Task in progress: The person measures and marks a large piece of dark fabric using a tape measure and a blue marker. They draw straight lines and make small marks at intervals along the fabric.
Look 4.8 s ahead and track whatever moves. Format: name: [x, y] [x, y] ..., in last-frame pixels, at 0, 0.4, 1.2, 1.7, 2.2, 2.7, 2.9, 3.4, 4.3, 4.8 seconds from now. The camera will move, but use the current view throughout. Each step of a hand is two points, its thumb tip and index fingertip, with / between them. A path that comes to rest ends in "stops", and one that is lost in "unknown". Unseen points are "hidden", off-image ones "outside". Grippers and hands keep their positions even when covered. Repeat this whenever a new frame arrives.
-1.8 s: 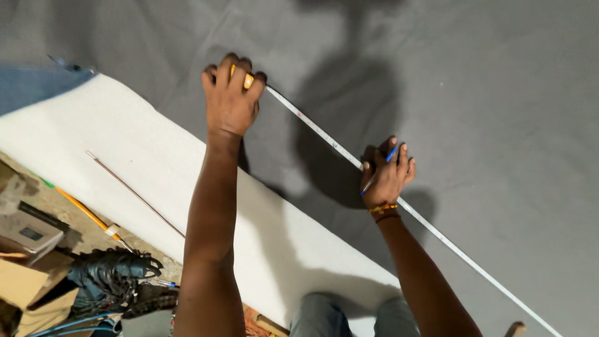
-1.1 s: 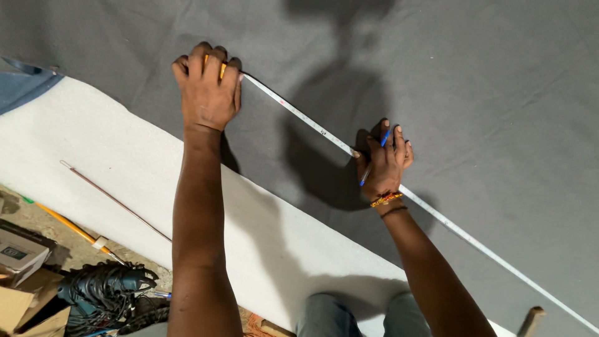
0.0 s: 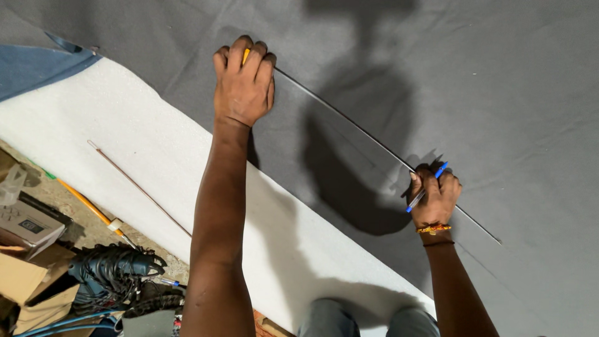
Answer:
yellow tape measure: [250, 59] [251, 59] [264, 67] [268, 74] [265, 63] [265, 60] [265, 59] [262, 60] [270, 69] [270, 70]
blue pen: [427, 187] [427, 186] [400, 171] [405, 176] [399, 177] [396, 178] [395, 179] [394, 179] [399, 179] [393, 168]
left hand: [271, 69]/[271, 57] [272, 69]/[272, 56] [270, 79]/[275, 69] [264, 79]/[279, 72] [271, 72]/[277, 63] [272, 68]/[280, 61] [272, 69]/[279, 64] [267, 70]/[276, 62] [282, 71]/[290, 66] [282, 77]/[287, 74]
right hand: [410, 165]/[418, 159] [410, 164]/[417, 158] [384, 159]/[383, 155] [385, 165]/[386, 162] [386, 161]/[384, 160] [385, 160]/[381, 159] [382, 161]/[380, 157] [378, 150]/[377, 148] [377, 143]/[378, 143] [365, 139]/[364, 126]

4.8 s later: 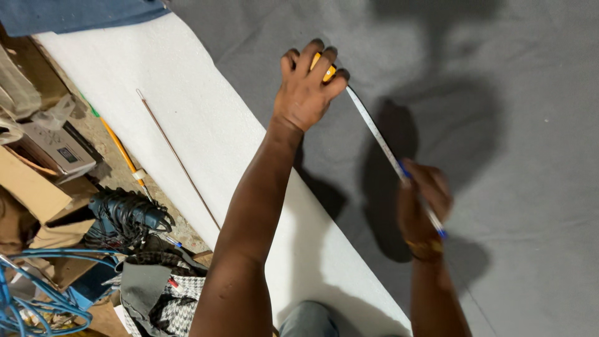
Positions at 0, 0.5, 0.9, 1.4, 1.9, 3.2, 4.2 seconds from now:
blue pen: [423, 201] [372, 142] [369, 143] [380, 137] [398, 215] outside outside
left hand: [334, 78]/[340, 77] [335, 76]/[340, 65] [334, 76]/[340, 67] [335, 73]/[341, 64] [331, 76]/[338, 63] outside/[306, 326] outside
right hand: [403, 163]/[405, 150] [362, 106]/[365, 94] [359, 108]/[361, 99] [368, 107]/[368, 98] [383, 189]/[385, 170] outside outside

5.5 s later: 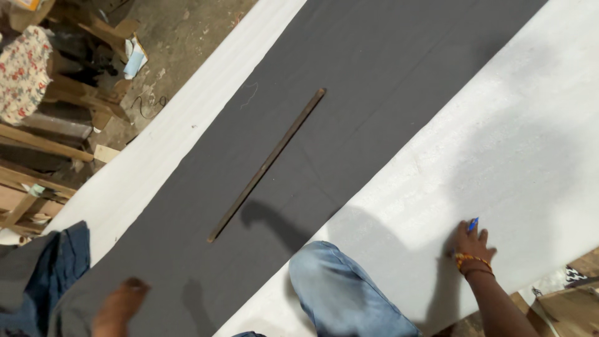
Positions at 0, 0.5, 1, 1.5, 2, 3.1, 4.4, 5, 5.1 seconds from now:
yellow tape measure: hidden hidden hidden hidden [307, 34] [341, 77] [338, 24] [342, 18] [344, 13]
blue pen: [471, 228] [467, 230] [477, 220] [591, 199] outside [391, 16] outside outside outside
left hand: [156, 279]/[147, 276] [226, 262]/[219, 263] [297, 174]/[284, 163] [298, 128]/[280, 116] [313, 26]/[308, 21] [351, 69]/[342, 70] [346, 14]/[340, 18] [345, 6]/[339, 8] [346, 2]/[339, 3]
right hand: [441, 234]/[455, 205] [454, 244]/[463, 210] [464, 226]/[458, 202] [551, 189]/[566, 198] outside [377, 22]/[374, 5] outside outside outside

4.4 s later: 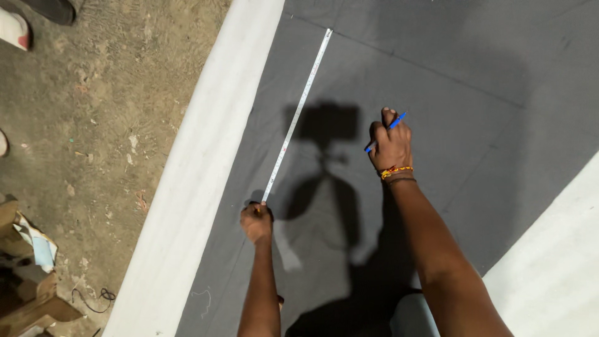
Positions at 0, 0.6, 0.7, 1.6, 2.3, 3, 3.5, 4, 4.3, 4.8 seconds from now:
yellow tape measure: [258, 214] [261, 214] [262, 212] [258, 209] [261, 210] [261, 209] [263, 210] [262, 211] [261, 210] [246, 219]
blue pen: [386, 133] [383, 130] [380, 131] [316, 99] [317, 97] [320, 98] [322, 97] [323, 96] [311, 109] [316, 110]
left hand: [263, 192]/[257, 198] [259, 189]/[252, 195] [258, 189]/[249, 193] [252, 189]/[244, 194] [256, 193]/[250, 195] [255, 194]/[252, 195] [257, 194]/[254, 196] [257, 195]/[252, 195] [256, 191]/[249, 195] [248, 198]/[240, 201]
right hand: [371, 128]/[368, 114] [365, 124]/[359, 108] [362, 124]/[356, 107] [293, 97]/[290, 95] [300, 97]/[297, 96] [305, 98]/[301, 97] [305, 98]/[303, 97] [303, 95]/[298, 92] [294, 100]/[287, 97] [295, 101]/[294, 96]

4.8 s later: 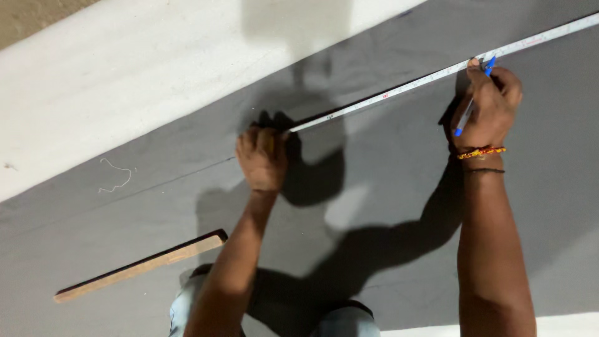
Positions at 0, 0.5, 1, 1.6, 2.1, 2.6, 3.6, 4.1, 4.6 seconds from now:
yellow tape measure: [267, 143] [250, 151] [250, 150] [248, 151] [249, 150] [249, 150] [248, 150] [193, 171] [197, 170]
blue pen: [475, 97] [477, 96] [442, 134] [392, 129] [396, 133] [395, 133] [378, 130] [376, 129] [365, 145]
left hand: [289, 120]/[275, 114] [263, 124]/[255, 122] [265, 125]/[256, 126] [264, 125]/[256, 125] [266, 125]/[257, 124] [264, 127]/[257, 126] [265, 126]/[252, 125] [208, 150]/[198, 147] [209, 149]/[200, 151]
right hand: [464, 61]/[467, 52] [471, 54]/[477, 54] [416, 107]/[416, 102] [371, 118]/[371, 114] [375, 119]/[372, 116] [374, 120]/[372, 116] [374, 109]/[370, 99] [373, 104]/[366, 91] [351, 121]/[355, 104]

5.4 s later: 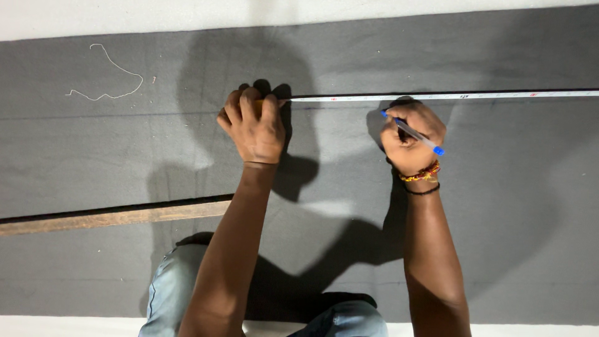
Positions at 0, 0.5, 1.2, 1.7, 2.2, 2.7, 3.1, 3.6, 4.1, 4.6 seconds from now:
yellow tape measure: [259, 107] [260, 106] [260, 105] [213, 106] [151, 111] [154, 111] stops
blue pen: [413, 133] [409, 130] [411, 135] [405, 130] [403, 129] [381, 149] [304, 135] [300, 139] [299, 136] [307, 146]
left hand: [284, 83]/[275, 85] [283, 86]/[275, 85] [282, 86]/[275, 84] [238, 94]/[223, 82] [176, 96]/[166, 92] [172, 96]/[167, 96] stops
right hand: [392, 116]/[391, 110] [393, 114]/[390, 109] [406, 113]/[413, 97] [400, 111]/[405, 89] [401, 103]/[403, 87] [372, 113]/[373, 102] [287, 118]/[287, 113] [286, 118]/[284, 117] [288, 120]/[285, 114] [291, 127]/[293, 120]

